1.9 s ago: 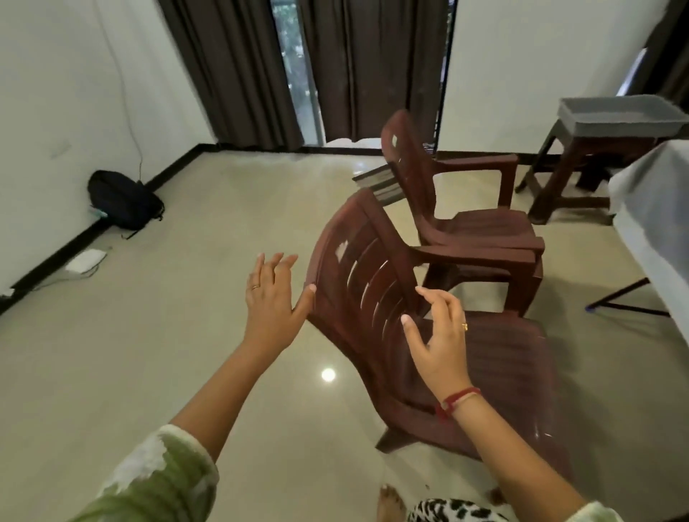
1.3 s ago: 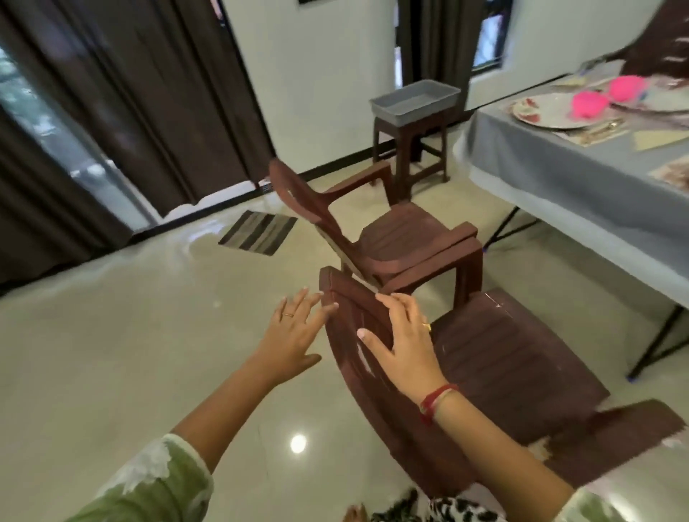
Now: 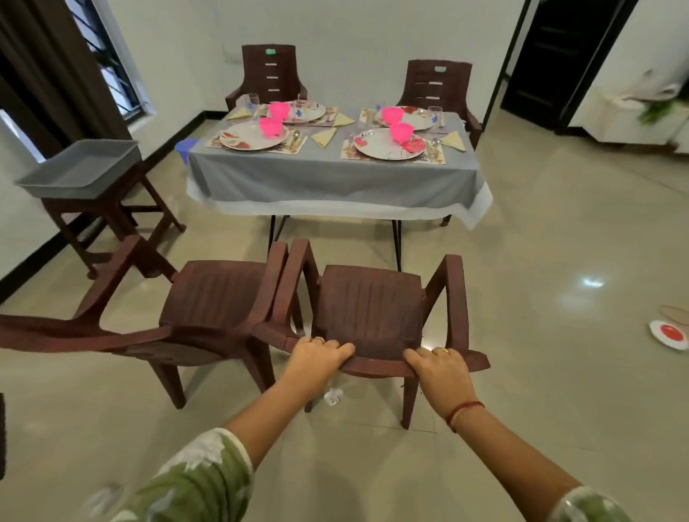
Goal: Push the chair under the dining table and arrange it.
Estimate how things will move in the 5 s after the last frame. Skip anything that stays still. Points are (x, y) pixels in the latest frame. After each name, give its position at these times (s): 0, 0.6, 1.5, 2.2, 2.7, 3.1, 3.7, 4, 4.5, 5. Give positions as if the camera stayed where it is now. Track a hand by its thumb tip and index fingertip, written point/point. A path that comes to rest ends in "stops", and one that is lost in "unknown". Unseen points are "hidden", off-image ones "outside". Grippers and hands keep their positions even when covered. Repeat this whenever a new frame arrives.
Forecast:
brown plastic armchair: (371, 323) (372, 265) (375, 259) stops
brown plastic armchair: (188, 317) (188, 317) (188, 317) (209, 304) (217, 286) (232, 264) (244, 249) (245, 247) stops
left hand: (333, 356)/(347, 340) (345, 274)/(354, 264) (242, 325)/(238, 277) (7, 361)/(19, 314) (40, 298)/(48, 291) (84, 244)/(93, 242) (116, 223)/(128, 218) (120, 218)/(132, 214) (102, 249)/(104, 216) (174, 295)/(188, 261)
right hand: (434, 389)/(418, 373) (420, 280)/(414, 269) (276, 305)/(272, 277) (71, 342)/(68, 332) (120, 313)/(104, 301) (139, 265)/(134, 261) (162, 223)/(164, 224) (162, 223)/(166, 218) (113, 227)/(130, 207) (201, 281)/(223, 260)

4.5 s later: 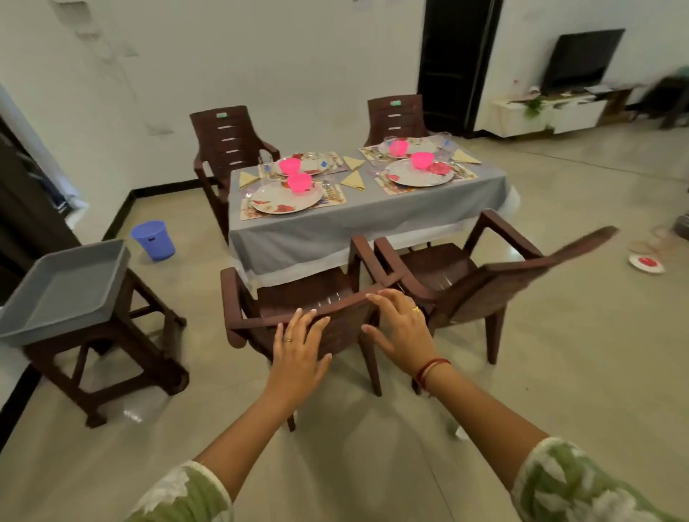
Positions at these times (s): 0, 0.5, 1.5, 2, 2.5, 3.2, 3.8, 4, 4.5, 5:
brown plastic armchair: (396, 118) (396, 118) (396, 118) (396, 118) (396, 118) (396, 118) (396, 118) (396, 118) (410, 129) (403, 139)
left hand: (328, 361)/(325, 321) (509, 373)/(505, 329) (632, 188)/(616, 166) (601, 151)/(587, 138) (539, 125)/(526, 117) (480, 94)/(470, 92) (420, 86)/(412, 86) (408, 92)/(401, 94) (407, 99)/(400, 97) (408, 102)/(400, 103)
right hand: (364, 327)/(368, 298) (560, 341)/(570, 311) (648, 183)/(654, 164) (611, 140)/(609, 129) (554, 105)/(552, 98) (486, 85)/(481, 81) (428, 86)/(422, 80) (410, 86)/(404, 81) (387, 100)/(389, 97) (383, 103)/(383, 106)

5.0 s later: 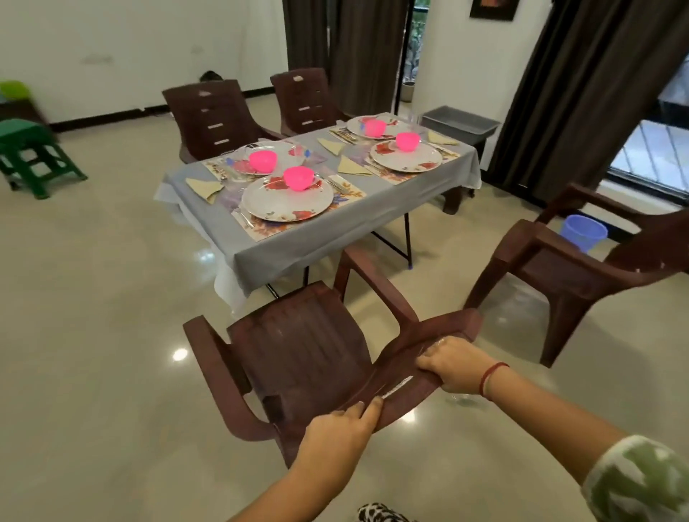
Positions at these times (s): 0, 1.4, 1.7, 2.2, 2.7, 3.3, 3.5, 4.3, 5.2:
brown plastic armchair: (323, 361) (367, 308) (363, 302) (356, 301) stops
brown plastic armchair: (581, 264) (581, 264) (581, 264) (581, 264) (581, 264) (581, 264) (581, 264) (581, 264) (576, 248)
left hand: (339, 498)/(371, 429) (442, 337)/(459, 304) (431, 324)/(448, 292) (441, 313)/(443, 293) (547, 281)/(513, 257) outside outside outside outside
right hand: (429, 368)/(422, 365) (495, 294)/(483, 295) (483, 285)/(474, 281) (482, 284)/(468, 283) (550, 281)/(530, 259) outside outside outside outside

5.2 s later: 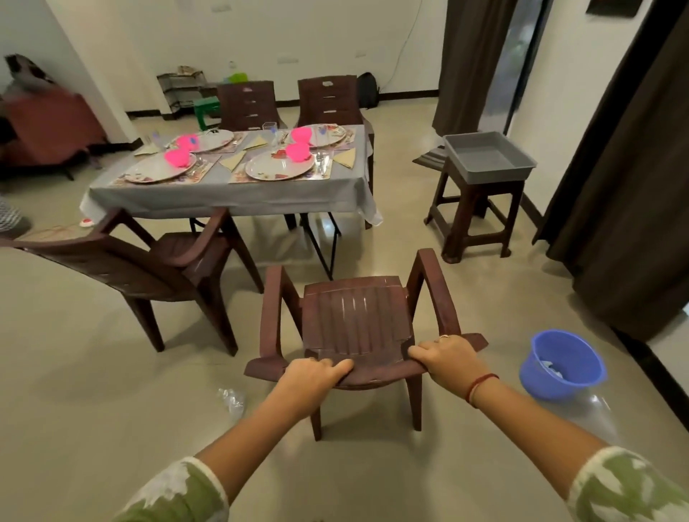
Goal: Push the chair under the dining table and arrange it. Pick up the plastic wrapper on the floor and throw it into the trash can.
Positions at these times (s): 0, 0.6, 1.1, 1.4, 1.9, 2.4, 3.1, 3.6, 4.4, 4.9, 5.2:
brown plastic armchair: (358, 328) (316, 296) (304, 273) (304, 266) (302, 256) (303, 259) (309, 256) stops
clear crumpled plastic wrapper: (231, 403) (231, 403) (231, 403) (231, 403) (231, 403) (231, 403) (231, 403) (231, 403) (231, 403) (186, 391) (88, 363)
left hand: (324, 374)/(347, 353) (246, 327)/(271, 307) (232, 268)/(251, 261) (239, 257)/(254, 249) (239, 249)/(249, 238) (247, 276)/(251, 238) (174, 334)/(169, 313) (119, 389)/(104, 370) (170, 414)/(157, 407) (144, 401)/(136, 402) (79, 358)/(44, 349)
right hand: (428, 371)/(420, 365) (347, 313)/(335, 302) (314, 283)/(302, 271) (315, 269)/(304, 259) (305, 244)/(299, 236) (313, 255)/(294, 233) (221, 313)/(208, 298) (184, 335)/(172, 323) (222, 411)/(215, 382) (174, 397)/(177, 376) (73, 376)/(75, 347)

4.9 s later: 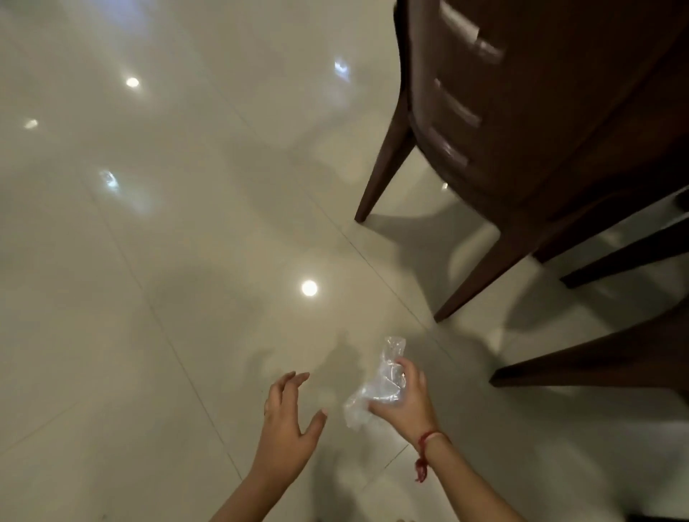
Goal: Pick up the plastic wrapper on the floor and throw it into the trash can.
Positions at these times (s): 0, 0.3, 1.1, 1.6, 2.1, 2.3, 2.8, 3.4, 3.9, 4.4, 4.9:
clear crumpled plastic wrapper: (379, 385) (319, 396) outside outside outside outside outside outside (536, 8) outside outside
crumpled white paper ball: hidden hidden hidden hidden (532, 78) (532, 78) (532, 78) (532, 78) (532, 78) outside outside
left hand: (328, 411)/(313, 372) outside/(217, 261) unknown
right hand: (366, 407)/(388, 361) (239, 518)/(315, 326) unknown

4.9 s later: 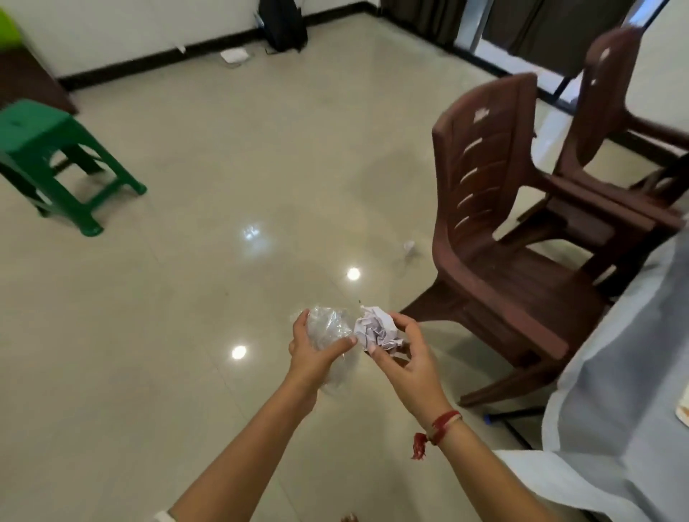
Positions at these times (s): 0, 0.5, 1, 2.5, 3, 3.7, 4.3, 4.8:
clear crumpled plastic wrapper: (329, 336) (323, 167) (322, 56) (404, 170) (426, 83) (445, 29) (442, 91) (457, 81)
crumpled white paper ball: (377, 329) (328, 185) (326, 82) (398, 175) (422, 90) (444, 38) (439, 96) (455, 85)
crumpled white paper with clear plastic: (409, 250) (409, 250) (409, 250) (405, 242) (438, 133) (462, 78) (434, 138) (456, 120)
small clear plastic wad: hidden (443, 148) (443, 148) (443, 148) (443, 148) (443, 148) (443, 148) (466, 121)
left hand: (358, 340)/(312, 305) (354, 161)/(317, 154) (337, 69)/(325, 49) (401, 175)/(407, 174) (424, 90)/(430, 84) (450, 33)/(446, 33) (441, 99)/(445, 89) (457, 86)/(460, 83)
right hand: (369, 345)/(380, 317) (335, 194)/(332, 160) (331, 87)/(345, 47) (402, 236)/(410, 240) (434, 129)/(440, 124) (461, 70)/(466, 76) (438, 133)/(439, 138) (456, 112)/(457, 117)

